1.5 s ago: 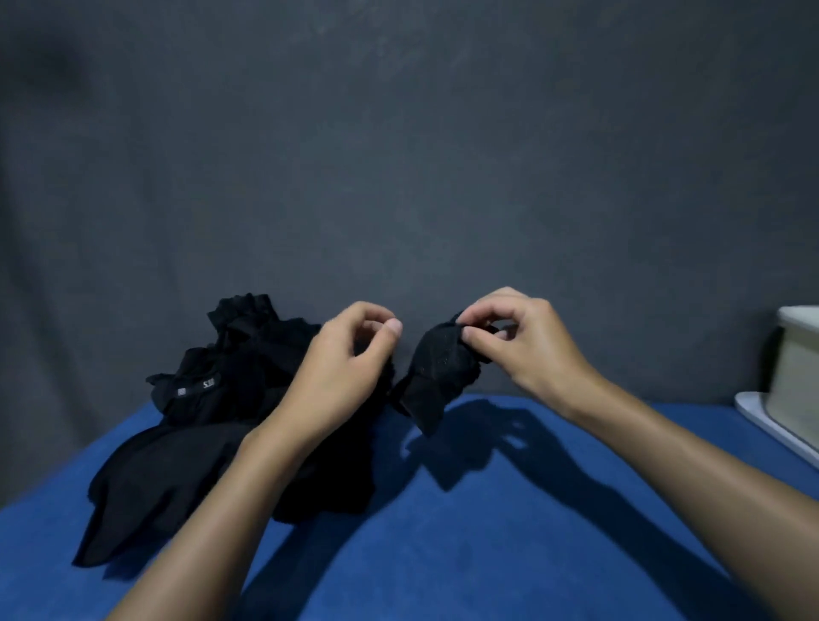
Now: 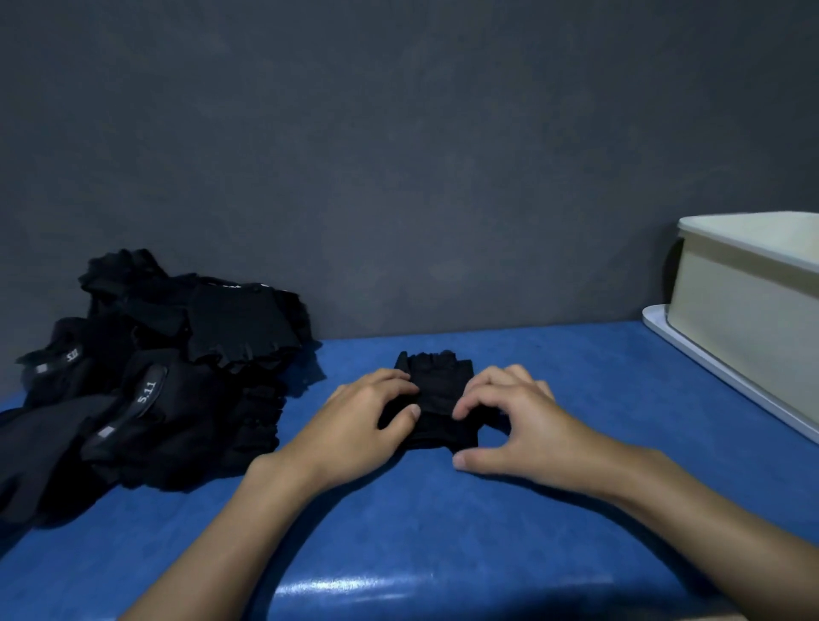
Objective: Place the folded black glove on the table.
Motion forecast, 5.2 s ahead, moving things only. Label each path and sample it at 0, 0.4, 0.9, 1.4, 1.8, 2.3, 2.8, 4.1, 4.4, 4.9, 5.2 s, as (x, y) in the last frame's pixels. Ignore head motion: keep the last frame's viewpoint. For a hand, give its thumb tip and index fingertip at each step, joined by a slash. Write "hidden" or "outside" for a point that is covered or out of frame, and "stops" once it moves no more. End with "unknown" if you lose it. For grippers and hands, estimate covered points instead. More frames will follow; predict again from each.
black fingerless glove: (435, 397) (445, 413) (450, 412) (451, 413) (455, 414) (464, 413) (465, 418) (452, 418) (445, 421) (362, 459) (278, 451)
left hand: (419, 405)/(420, 387) (440, 429)/(430, 397) (439, 427)/(424, 378) (438, 433)/(424, 368) (438, 431)/(424, 368) (443, 427)/(429, 377) (444, 421)/(434, 368) (435, 435)/(426, 369) (434, 432)/(423, 372) (325, 368)/(326, 325) (220, 365)/(211, 329)
right hand: (449, 463)/(452, 426) (478, 445)/(497, 449) (463, 418)/(462, 364) (462, 420)/(466, 361) (463, 418)/(466, 362) (463, 419)/(466, 365) (466, 419)/(469, 365) (461, 437)/(464, 375) (460, 436)/(463, 375) (380, 399)/(383, 368) (276, 370)/(281, 331)

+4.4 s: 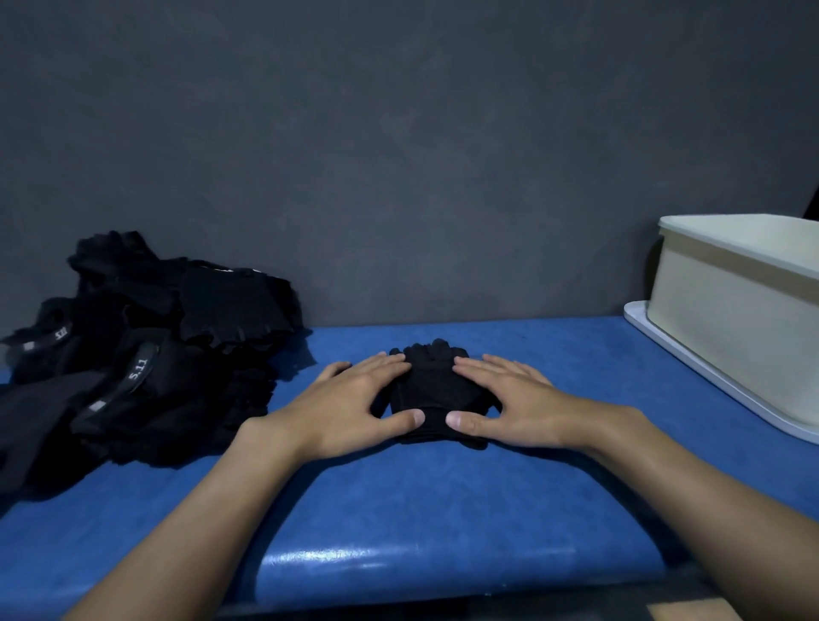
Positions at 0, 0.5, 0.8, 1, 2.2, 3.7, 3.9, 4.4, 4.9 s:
black fingerless glove: (433, 391) (411, 389) (429, 395) stops
black fingerless glove: (230, 305) (230, 305) (230, 305) (230, 305) (239, 292) (263, 335) (266, 338) (304, 372) (381, 365)
left hand: (421, 413)/(412, 358) (318, 346)/(318, 307) (212, 344)/(204, 308) (200, 349)/(198, 311) (189, 265)/(191, 260) (232, 291)/(229, 273) (250, 306)/(246, 280) (274, 305)/(272, 312) (339, 284)/(338, 272)
right hand: (447, 418)/(451, 362) (369, 378)/(374, 351) (267, 350)/(273, 313) (257, 342)/(251, 310) (264, 249)/(256, 253) (252, 283)/(252, 293) (258, 282)/(253, 291) (294, 275)/(288, 287) (421, 326)/(425, 300)

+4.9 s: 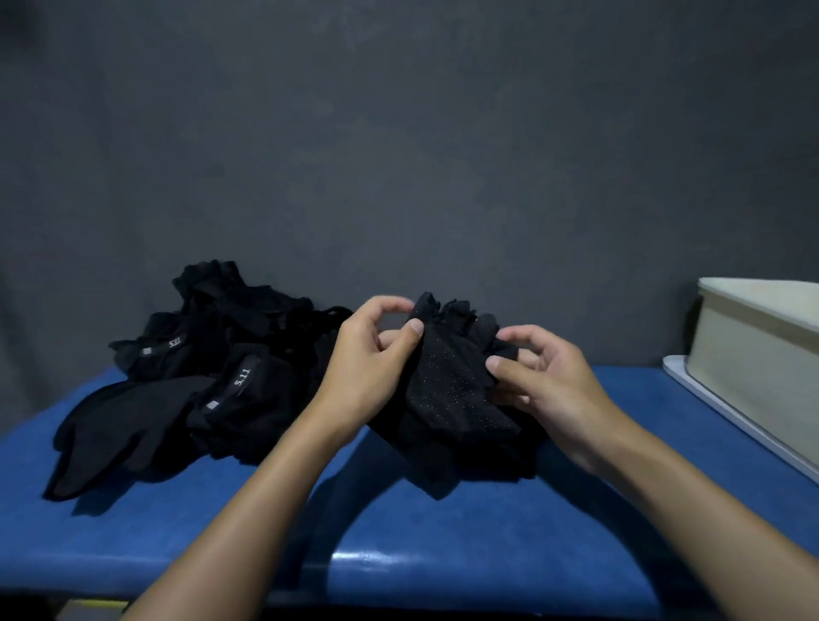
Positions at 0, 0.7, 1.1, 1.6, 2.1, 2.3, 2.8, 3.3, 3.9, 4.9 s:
black fingerless glove: (448, 391) (620, 418) (600, 446) (597, 454) (603, 450) (598, 449) (601, 448) (600, 448) (604, 449) (610, 463)
black fingerless glove with 5.11 strap: (329, 335) (329, 335) (329, 335) (329, 335) (329, 335) (329, 335) (329, 335) (329, 335) (329, 335) (362, 353)
left hand: (419, 318)/(419, 308) (519, 380)/(528, 355) (519, 435)/(507, 408) (587, 456)/(568, 413) (595, 457)/(569, 400) (590, 468)/(560, 409) (591, 467)/(565, 410) (562, 455)/(544, 405) (535, 434)/(523, 401) (315, 396)/(321, 370)
right hand: (486, 359)/(490, 337) (643, 397)/(633, 356) (627, 405)/(621, 375) (600, 475)/(594, 412) (613, 472)/(609, 406) (614, 478)/(614, 409) (619, 486)/(608, 421) (628, 491)/(608, 424) (579, 441)/(571, 401) (365, 386)/(364, 361)

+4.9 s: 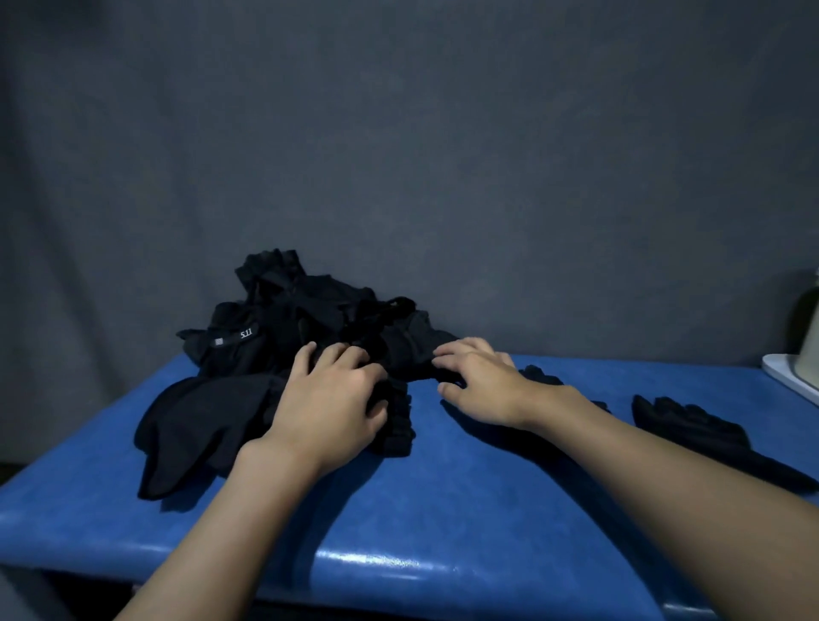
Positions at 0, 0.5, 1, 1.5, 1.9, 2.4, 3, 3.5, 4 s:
black fingerless glove: (710, 438) (710, 438) (710, 438) (710, 438) (710, 438) (710, 438) (710, 438) (710, 438) (760, 497)
black fingerless glove with 5.11 strap: (420, 346) (457, 334) (563, 369) (684, 392) (717, 406) (729, 425) (740, 407) (723, 436) (728, 457)
left hand: (392, 393)/(393, 365) (436, 370)/(418, 302) (529, 311)/(530, 308) (652, 362)/(616, 311) (676, 362)/(680, 373) (702, 388)/(732, 351) (703, 408)/(685, 332) (697, 421)/(669, 367) (739, 457)/(713, 424)
right hand: (437, 382)/(431, 355) (472, 340)/(470, 309) (579, 350)/(576, 305) (705, 343)/(693, 333) (739, 371)/(729, 336) (767, 372)/(769, 325) (795, 404)/(817, 396) (761, 432)/(753, 428) (790, 464)/(797, 471)

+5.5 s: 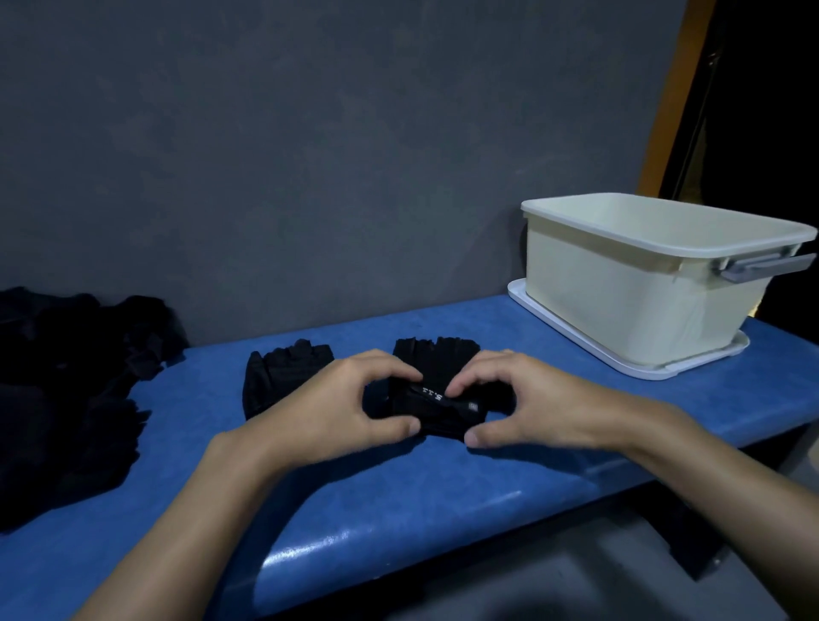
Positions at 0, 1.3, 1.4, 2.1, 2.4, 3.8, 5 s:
black fingerless glove: (438, 403) (440, 408) (440, 409) (449, 399) (442, 398) (440, 387) (435, 375)
left hand: (418, 421)/(424, 376) (411, 369)/(418, 369) (416, 356)/(424, 357) (442, 400)/(444, 369) (442, 398)/(438, 362) (414, 432)/(429, 371) (403, 368)/(395, 331)
right hand: (460, 441)/(445, 398) (472, 350)/(465, 356) (495, 346)/(486, 351) (506, 370)/(502, 376) (451, 381)/(441, 357) (468, 413)/(447, 392) (454, 349)/(458, 352)

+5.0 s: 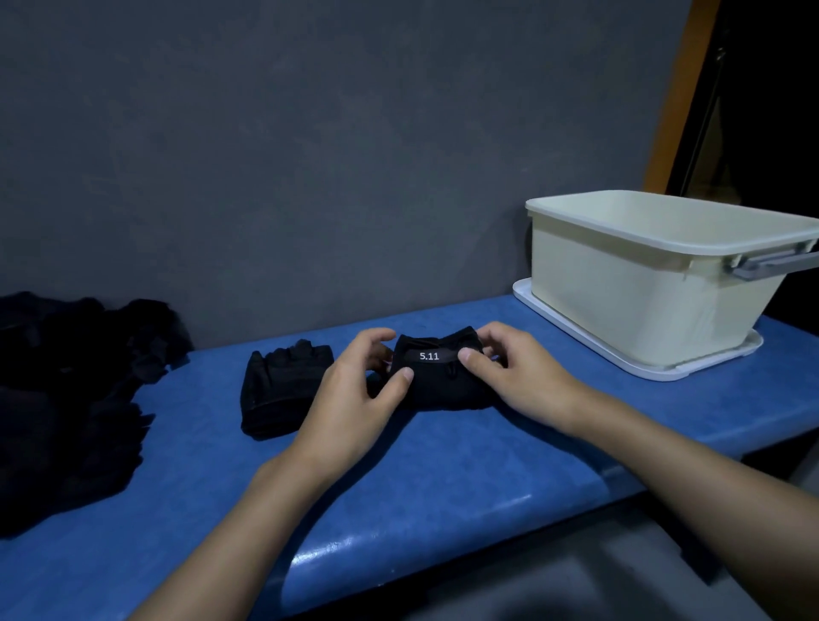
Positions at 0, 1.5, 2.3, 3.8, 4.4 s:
black fingerless glove: (439, 378) (471, 317) (464, 297) (410, 307) (410, 307)
black fingerless glove with 5.11 strap: (438, 368) (470, 312) (464, 294) (412, 301) (412, 301)
left hand: (406, 370)/(398, 332) (458, 327)/(449, 306) (454, 304)/(442, 283) outside outside
right hand: (459, 350)/(463, 353) (490, 341)/(489, 305) (480, 322)/(480, 291) (49, 433)/(50, 403) (20, 427)/(29, 429)

